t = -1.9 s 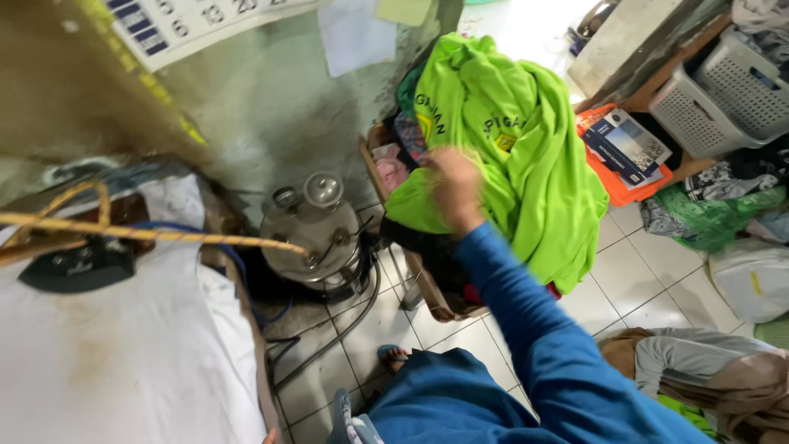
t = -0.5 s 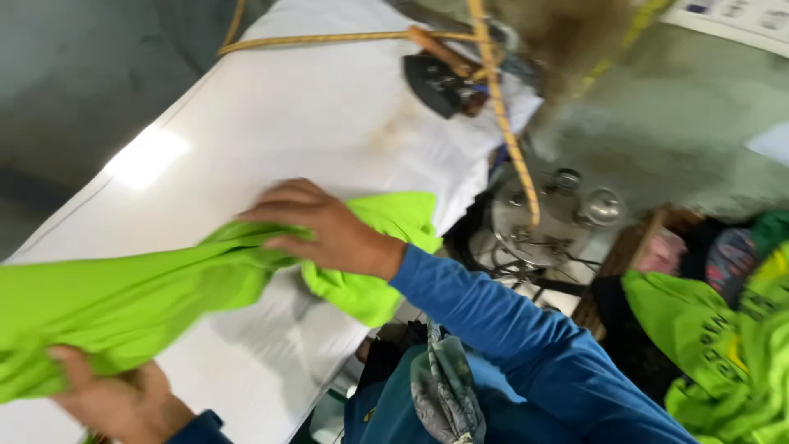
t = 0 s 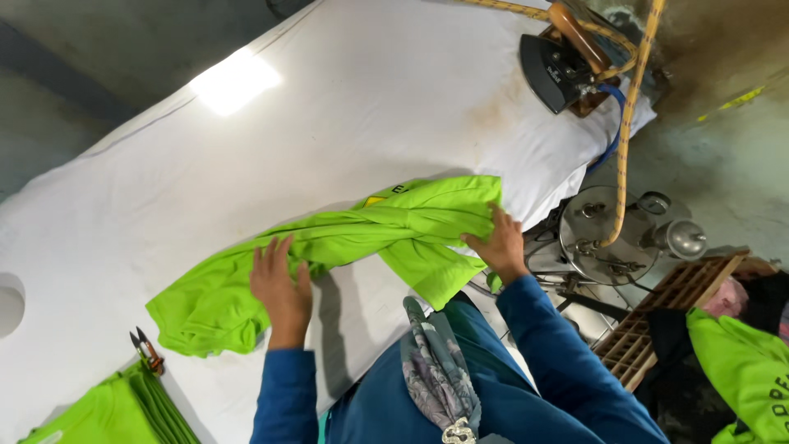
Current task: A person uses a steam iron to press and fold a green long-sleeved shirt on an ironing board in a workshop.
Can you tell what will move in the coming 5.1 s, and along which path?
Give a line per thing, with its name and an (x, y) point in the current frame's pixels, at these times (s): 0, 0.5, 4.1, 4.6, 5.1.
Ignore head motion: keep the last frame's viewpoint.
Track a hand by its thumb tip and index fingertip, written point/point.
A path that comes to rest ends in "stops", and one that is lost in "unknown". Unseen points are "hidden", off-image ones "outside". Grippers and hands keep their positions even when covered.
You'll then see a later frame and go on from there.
green long-sleeved shirt: (339, 244) (292, 138) hidden hidden (324, 44)
left hand: (305, 273)/(286, 246) (176, 263)/(160, 252) unknown
right hand: (469, 239)/(496, 213) (392, 41)/outside unknown

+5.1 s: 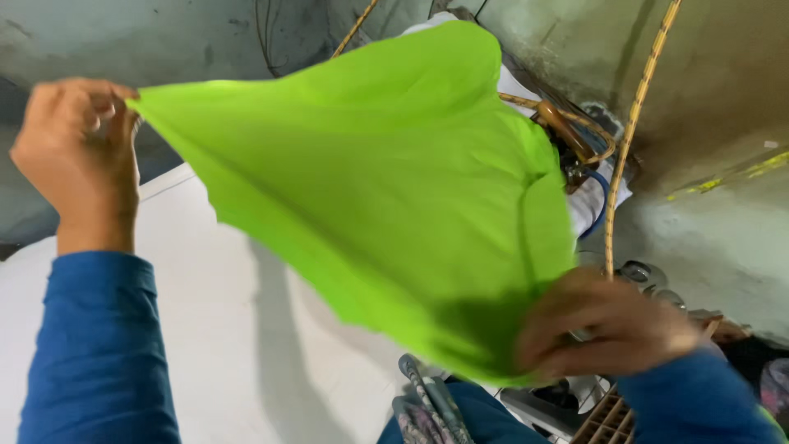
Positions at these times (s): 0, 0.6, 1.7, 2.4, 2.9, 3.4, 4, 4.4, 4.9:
green long-sleeved shirt: (388, 191) (326, 253) (324, 255) (340, 265) (341, 265) (333, 274) (337, 278) (327, 272) (307, 270)
left hand: (130, 112)/(124, 104) (105, 283)/(112, 265) (400, 379)/(388, 363) (406, 386)/(393, 372) (396, 410)/(378, 415) outside outside outside/(142, 442) (161, 338)/(147, 360)

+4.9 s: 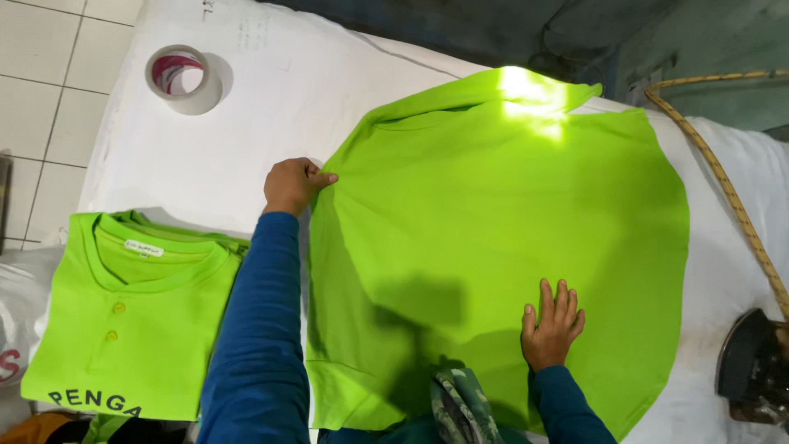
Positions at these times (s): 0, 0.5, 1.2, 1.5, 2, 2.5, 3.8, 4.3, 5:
green long-sleeved shirt: (493, 253) (503, 249) (491, 232) (493, 234) (487, 234) (490, 220) (526, 233) (525, 251) (503, 241)
steam iron with wooden handle: (757, 364) (757, 364) (757, 364) (757, 364) (757, 364) (757, 364) (757, 364) (773, 369) (631, 197)
left hand: (338, 184)/(315, 189) (351, 219)/(328, 191) (386, 115)/(376, 109) (364, 102)/(355, 99) (384, 96)/(349, 94) (380, 106)/(345, 120) (471, 261)/(451, 223) (481, 270)/(457, 232) (479, 249)/(456, 220)
right hand: (531, 316)/(546, 290) (394, 274)/(394, 235) (540, 58)/(543, 62) (530, 36)/(539, 8) (643, 138)/(648, 133) (652, 127)/(655, 121) (675, 295)/(691, 283) outside (673, 208)/(665, 189)

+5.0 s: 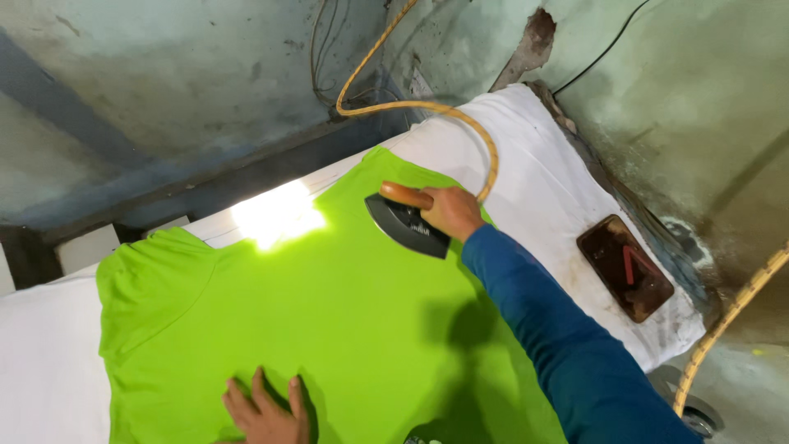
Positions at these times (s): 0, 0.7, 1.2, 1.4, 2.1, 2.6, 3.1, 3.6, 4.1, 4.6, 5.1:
green long-sleeved shirt: (320, 352) (313, 352) (331, 346) (315, 341) (320, 356) (322, 364) (331, 342) (332, 341) (309, 360) (322, 360) (353, 333)
steam iron with wooden handle: (411, 220) (359, 205) (189, 340) (111, 399) (481, 224) (403, 266) (186, 424) (337, 376) (538, 281) (316, 432) outside
left hand: (296, 383)/(259, 372) (300, 279)/(270, 253) (108, 422)/(90, 412) outside unknown
right hand: (431, 217)/(419, 203) (364, 195)/(355, 189) (181, 348)/(171, 338) (103, 409)/(94, 399) (499, 233)/(496, 219) (419, 269)/(408, 258) (181, 441)/(163, 433) (357, 394)/(343, 378) (563, 306)/(562, 294) outside outside

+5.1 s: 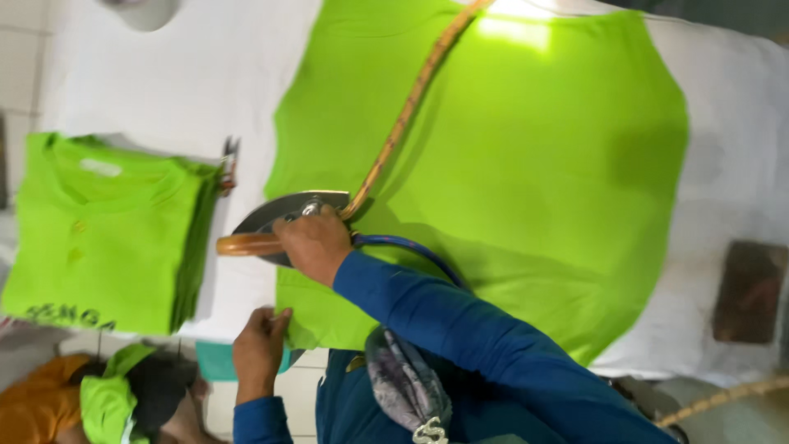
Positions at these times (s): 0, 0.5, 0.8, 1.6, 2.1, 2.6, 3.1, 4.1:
green long-sleeved shirt: (475, 166) (391, 154) (412, 165) (420, 161) (438, 154) (483, 163) (433, 150) (417, 157)
steam iron with wooden handle: (281, 228) (595, 277) (648, 269) (555, 345) (444, 317) (321, 276) (447, 262) (694, 283)
left hand: (290, 318)/(274, 324) (314, 302)/(305, 284) (480, 333)/(487, 321) (498, 392)/(515, 373) (298, 358)/(269, 364) (298, 358)/(291, 361) (280, 358)/(266, 361) (457, 319)/(464, 291)
right hand: (293, 248)/(297, 253) (629, 303)/(630, 296) (686, 301)/(689, 293) (595, 381)/(592, 374) (471, 350)/(465, 340) (328, 304)/(322, 281) (470, 296)/(472, 273) (740, 308)/outside

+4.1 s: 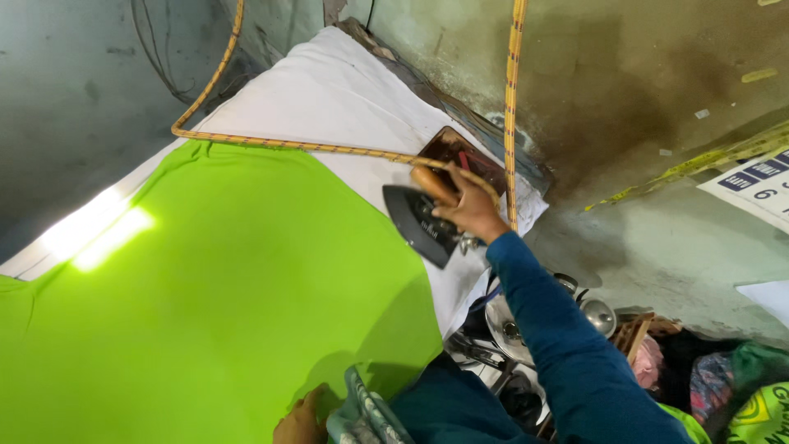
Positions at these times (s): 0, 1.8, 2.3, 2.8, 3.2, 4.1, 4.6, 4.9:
green long-sleeved shirt: (222, 321) (224, 350) (216, 348) (224, 361) (253, 321) (207, 334) (206, 299) (206, 290)
steam iron with wooden handle: (425, 217) (463, 179) stops
right hand: (435, 221)/(453, 170) (349, 197)/(345, 198) (214, 157)/(207, 150) (187, 175)/(184, 162) (430, 270)/(433, 265) (394, 296)/(402, 272) (331, 216)/(338, 215) outside/(152, 436)

